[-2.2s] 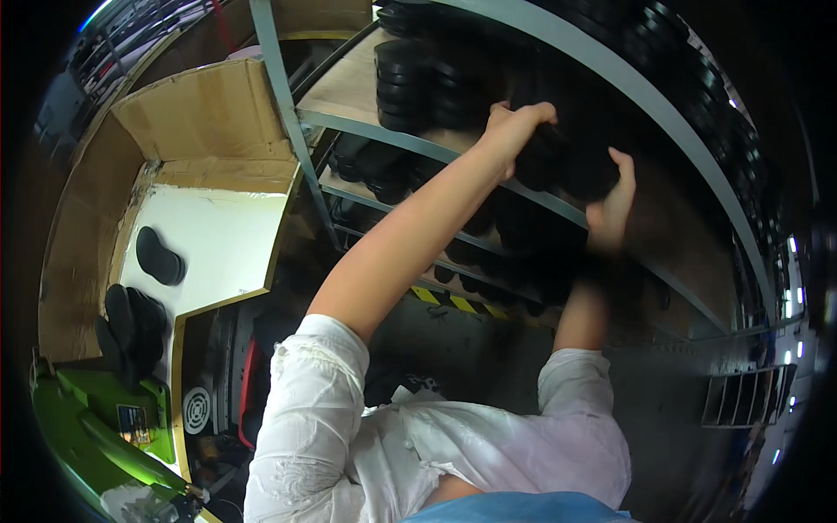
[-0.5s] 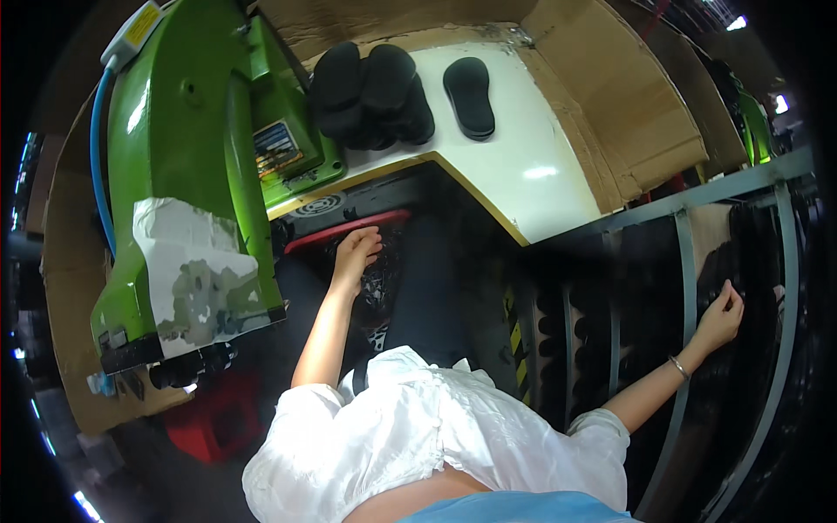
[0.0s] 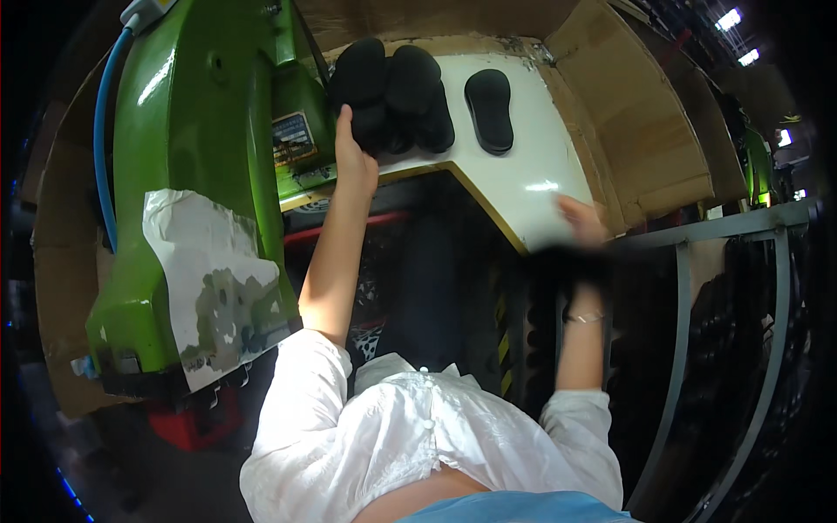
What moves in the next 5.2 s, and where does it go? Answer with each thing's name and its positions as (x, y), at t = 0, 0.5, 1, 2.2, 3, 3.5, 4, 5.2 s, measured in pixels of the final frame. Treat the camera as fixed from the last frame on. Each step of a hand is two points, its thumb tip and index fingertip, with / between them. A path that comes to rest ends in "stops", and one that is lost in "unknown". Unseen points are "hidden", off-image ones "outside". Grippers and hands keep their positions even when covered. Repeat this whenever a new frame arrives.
stack of black shoe soles: (388, 94) (396, 86) (436, 97) (655, 500) hidden hidden hidden hidden
left hand: (344, 106)/(361, 101) (373, 80)/(369, 101) (415, 105)/(411, 112) (653, 491)/(676, 461) (490, 351)/(489, 328) (218, 271)/(209, 262) (184, 182)/(159, 149) (156, 298)/(141, 293)
right hand: (575, 209)/(556, 202) (425, 81)/(423, 91) (467, 112)/(453, 114) outside/(646, 521) (637, 422)/(651, 426) (431, 228)/(425, 218) (410, 286)/(408, 279) (394, 277)/(394, 273)

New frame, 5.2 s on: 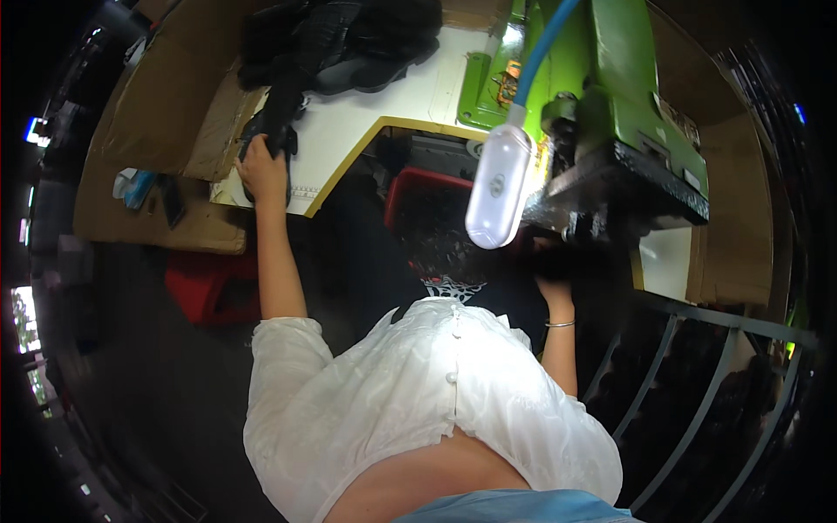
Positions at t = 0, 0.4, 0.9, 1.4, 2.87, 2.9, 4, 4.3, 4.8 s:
black rubber shoe sole: (277, 118) (453, 251) (498, 272) (515, 253) (463, 242) (461, 242) hidden hidden hidden
black rubber shoe sole: hidden (285, 122) (285, 122) (285, 122) (285, 122) (285, 122) (269, 126) (302, 128) (509, 267)
left hand: (279, 150)/(264, 136) (435, 238)/(419, 216) (515, 259)/(515, 250) (471, 248)/(470, 226) (418, 251)/(417, 225) (416, 252)/(415, 228) (268, 159)/(245, 144) (297, 159)/(289, 144) (521, 260)/(517, 235)
right hand: (538, 248)/(540, 244) (478, 282)/(494, 241) (477, 317)/(479, 297) (572, 263)/(578, 242) (507, 255)/(530, 213) (498, 253)/(527, 206) (547, 218)/(547, 207) (538, 247)/(545, 234) (456, 296)/(465, 269)

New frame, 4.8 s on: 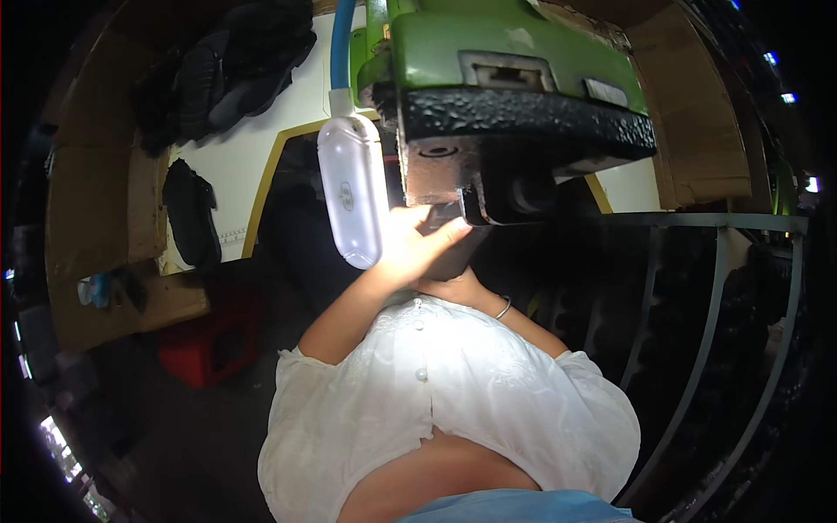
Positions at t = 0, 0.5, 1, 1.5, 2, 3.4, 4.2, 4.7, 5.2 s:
black rubber shoe sole: (449, 243) (463, 232) (421, 233) (470, 235) (409, 226) (538, 155) hidden hidden hidden
black rubber shoe sole: (191, 212) (191, 212) (191, 212) (191, 212) (191, 212) (191, 212) (348, 227) (450, 244) (472, 227)
left hand: (462, 230)/(451, 204) (427, 236)/(418, 212) (397, 266)/(391, 242) (447, 226)/(434, 203) (353, 224)/(340, 205) (340, 218)/(330, 205) (340, 224)/(312, 211) (470, 230)/(462, 201) (442, 229)/(434, 206)
right hand: (413, 285)/(412, 254) (532, 245)/(524, 212) (435, 232)/(436, 199) (500, 252)/(498, 240) (459, 224)/(463, 200) (553, 84)/(561, 71) (437, 243)/(443, 208) (416, 290)/(410, 256) (541, 234)/(534, 203)

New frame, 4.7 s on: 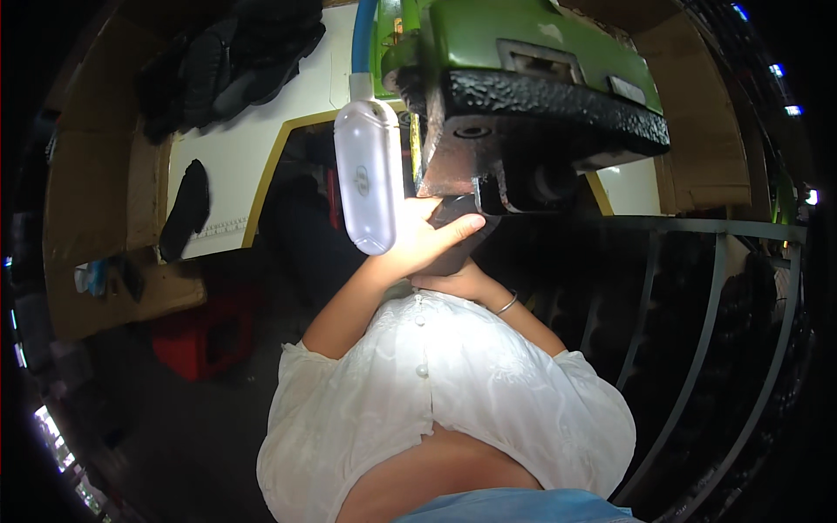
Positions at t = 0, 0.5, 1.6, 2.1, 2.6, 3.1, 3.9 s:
black rubber shoe sole: (454, 238) (478, 222) (460, 235) (423, 219) (452, 248) hidden hidden
black rubber shoe sole: (187, 209) (187, 209) (187, 209) (187, 209) (187, 209) (187, 209) (422, 224)
left hand: (473, 225)/(465, 196) (445, 224)/(437, 200) (446, 219)/(434, 191) (369, 234)/(359, 214) (453, 277)/(444, 257) (282, 166)/(264, 160) (421, 244)/(402, 211)
right hand: (416, 284)/(411, 250) (542, 231)/(537, 200) (477, 270)/(476, 255) (475, 226)/(472, 197) (445, 230)/(449, 200) (511, 129)/(516, 112) (444, 206)/(431, 190)

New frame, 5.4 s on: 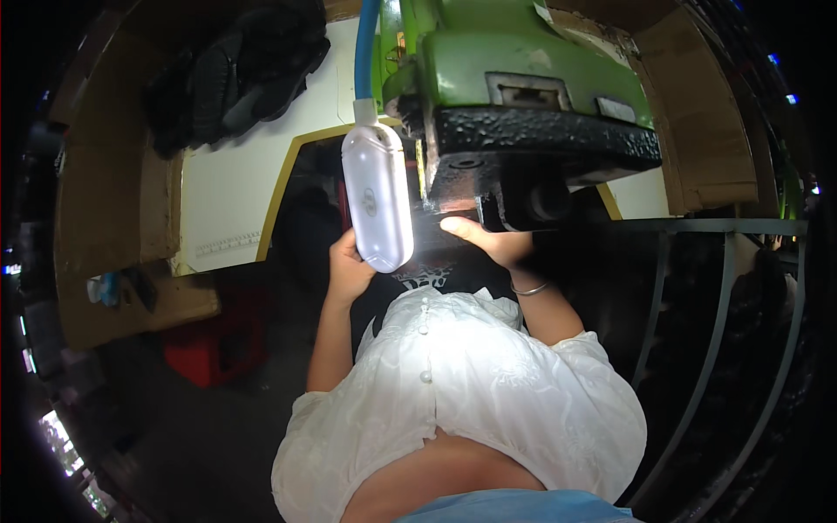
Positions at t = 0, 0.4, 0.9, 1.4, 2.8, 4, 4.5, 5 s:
black rubber shoe sole: (426, 233) (462, 247) (493, 233) (414, 236) (447, 251) hidden hidden hidden
black rubber shoe sole: hidden hidden hidden hidden hidden (253, 105) (438, 241) (459, 249)
left hand: (395, 250)/(387, 233) (481, 233)/(472, 212) (464, 239)/(454, 219) (366, 249)/(355, 222) (432, 229)/(417, 244) (274, 119)/(258, 103) (435, 247)/(415, 220) (473, 241)/(467, 216)
right hand: (451, 227)/(461, 195) (468, 225)/(471, 189) (561, 209)/(559, 187) (447, 234)/(456, 194) (480, 216)/(479, 215) (540, 161)/(547, 146) (438, 274)/(434, 239) (451, 287)/(449, 263)

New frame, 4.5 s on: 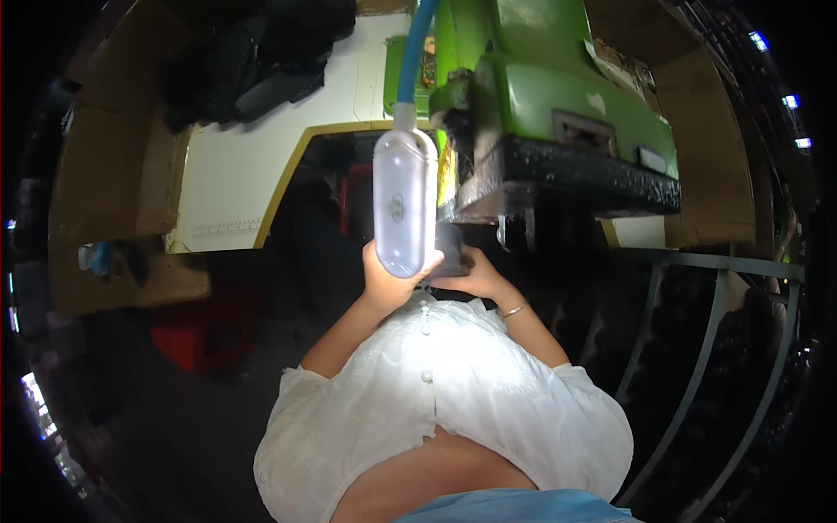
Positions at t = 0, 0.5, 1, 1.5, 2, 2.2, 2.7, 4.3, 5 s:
black rubber shoe sole: (441, 248) (461, 259) (465, 242) (437, 243) (478, 244) (453, 243) (421, 245) hidden hidden
black rubber shoe sole: (277, 89) (277, 89) (277, 89) (277, 89) (277, 89) (277, 89) (277, 89) (460, 252) (492, 247)
left hand: (439, 254)/(422, 225) (477, 253)/(474, 228) (426, 239)/(415, 222) (435, 262)/(432, 238) (444, 240)/(433, 215) (406, 245)/(401, 224) (423, 269)/(422, 251) (461, 264)/(457, 229) (455, 250)/(453, 226)
right hand: (435, 280)/(435, 246) (447, 295)/(447, 271) (527, 239)/(529, 214) (445, 240)/(451, 202) (522, 269)/(519, 247) (520, 247)/(523, 217) (442, 249)/(459, 186) (424, 291)/(422, 265) (554, 255)/(551, 230)

